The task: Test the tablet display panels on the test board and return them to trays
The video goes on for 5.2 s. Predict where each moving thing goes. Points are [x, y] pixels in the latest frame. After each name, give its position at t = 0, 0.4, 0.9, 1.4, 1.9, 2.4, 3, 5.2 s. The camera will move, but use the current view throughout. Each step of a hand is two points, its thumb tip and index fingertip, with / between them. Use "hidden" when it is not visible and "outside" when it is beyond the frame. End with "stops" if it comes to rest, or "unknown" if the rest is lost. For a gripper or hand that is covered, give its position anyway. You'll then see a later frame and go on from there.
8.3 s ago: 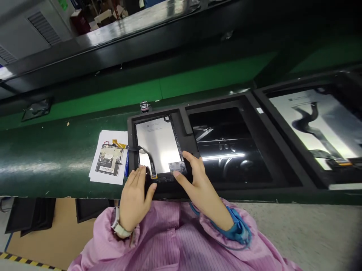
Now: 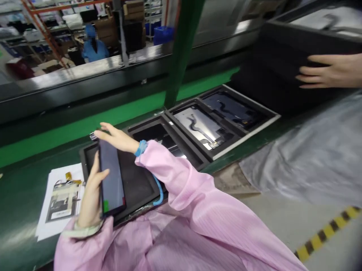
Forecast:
tablet display panel: [111, 175] [119, 181] [119, 177] [118, 174] [5, 165] stops
tablet display panel: [164, 145] [164, 145] [164, 145] [164, 145] [164, 145] [164, 145] [164, 145] [157, 152]
yellow flex cable: [71, 178] [71, 178] [71, 178] [71, 178] [85, 190] [85, 190] [55, 195] [55, 195]
left hand: [106, 172]/[100, 155] [77, 206]/[85, 197] [80, 223]/[84, 207] [71, 222]/[72, 208] [80, 189]/[85, 191] [90, 187]/[91, 191] [64, 193]/[42, 185] [129, 205]/[127, 187]
right hand: [92, 134]/[94, 128] [106, 142]/[107, 141] unknown

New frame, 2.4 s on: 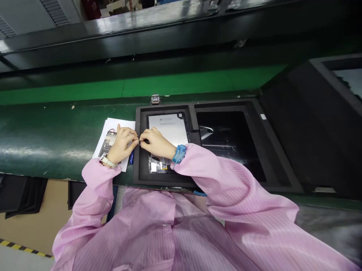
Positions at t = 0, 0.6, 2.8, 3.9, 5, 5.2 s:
tablet display panel: [229, 143] [229, 143] [239, 135] [164, 142] [162, 145] [161, 142]
blue pen: [131, 157] [131, 157] hidden hidden [129, 145] [123, 144]
blue pen cap: [131, 160] [131, 160] hidden hidden [127, 157] [118, 154]
yellow flex cable: [136, 141] [117, 134] stops
left hand: [138, 140]/[137, 144] [121, 135]/[107, 120] [175, 174]/[171, 156] [143, 144]/[142, 135] [127, 160]/[127, 158] [117, 158]/[116, 160]
right hand: [141, 143]/[141, 146] [163, 113]/[161, 120] [261, 157]/[277, 138] [180, 165]/[187, 146] [183, 169]/[184, 160] [184, 167]/[183, 159]

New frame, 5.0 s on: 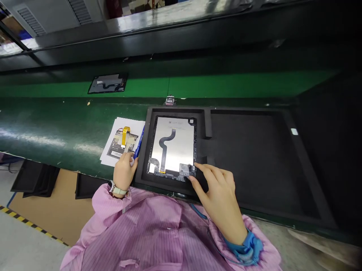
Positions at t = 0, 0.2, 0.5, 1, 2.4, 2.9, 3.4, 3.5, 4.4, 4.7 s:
blue pen: [139, 145] [132, 142] [189, 176] [306, 194] [187, 176] [177, 181] [138, 152] stops
blue pen cap: [135, 156] [126, 152] [163, 187] [156, 196] [165, 181] [157, 188] [136, 162] stops
yellow flex cable: [124, 136] [124, 136] [124, 136] [124, 136] [124, 136] [124, 136] [124, 136] [126, 135] [137, 126] [142, 132]
left hand: [135, 159]/[135, 157] [126, 156]/[124, 158] [161, 187]/[156, 188] [159, 191]/[157, 207] [165, 186]/[171, 181] [151, 187]/[152, 170] [121, 153]/[128, 139] [116, 143]/[127, 130] [138, 125]/[139, 132] [143, 131]/[142, 139]
right hand: [193, 176]/[195, 166] [195, 175]/[195, 166] [171, 178]/[166, 180] [254, 172]/[233, 181] [171, 170]/[173, 180] [163, 190]/[149, 178] [175, 173]/[174, 159] [171, 157]/[173, 141] [163, 140]/[173, 118] [160, 134]/[152, 142]

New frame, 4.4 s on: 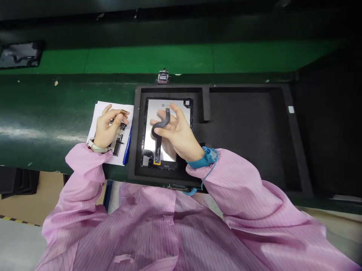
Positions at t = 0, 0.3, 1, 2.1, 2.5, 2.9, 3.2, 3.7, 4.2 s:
tablet display panel: [167, 134] [167, 134] [167, 134] [167, 134] [167, 134] [167, 134] [167, 134] [168, 131] [156, 123]
yellow flex cable: [122, 114] [129, 122] [135, 131] [136, 132] [124, 126] [120, 122] stops
left hand: [123, 114]/[125, 121] [130, 121]/[130, 129] [139, 129]/[134, 136] [142, 131]/[136, 137] [123, 128]/[125, 127] [120, 156]/[121, 146] [117, 155]/[119, 144] [149, 163]/[147, 150] [117, 133]/[127, 129]
right hand: [155, 130]/[165, 102] [151, 123]/[142, 132] [143, 132]/[143, 138] [142, 133]/[143, 138] [152, 136]/[153, 125] [191, 153]/[198, 138] [189, 151]/[194, 140] [180, 145]/[180, 139] [140, 153]/[140, 119]

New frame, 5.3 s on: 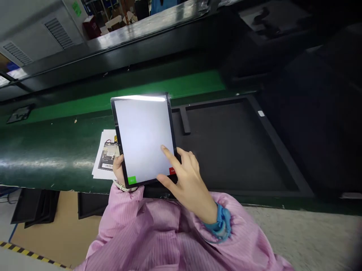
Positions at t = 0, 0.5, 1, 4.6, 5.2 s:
tablet display panel: [144, 141] [152, 142] [153, 144] [151, 138] [152, 138]
left hand: [121, 150]/[133, 140] [130, 155]/[146, 141] [127, 158]/[147, 148] [121, 150]/[129, 140] [121, 149]/[138, 143]
right hand: [159, 172]/[165, 145] [140, 169]/[136, 130] [156, 167]/[155, 154] unknown

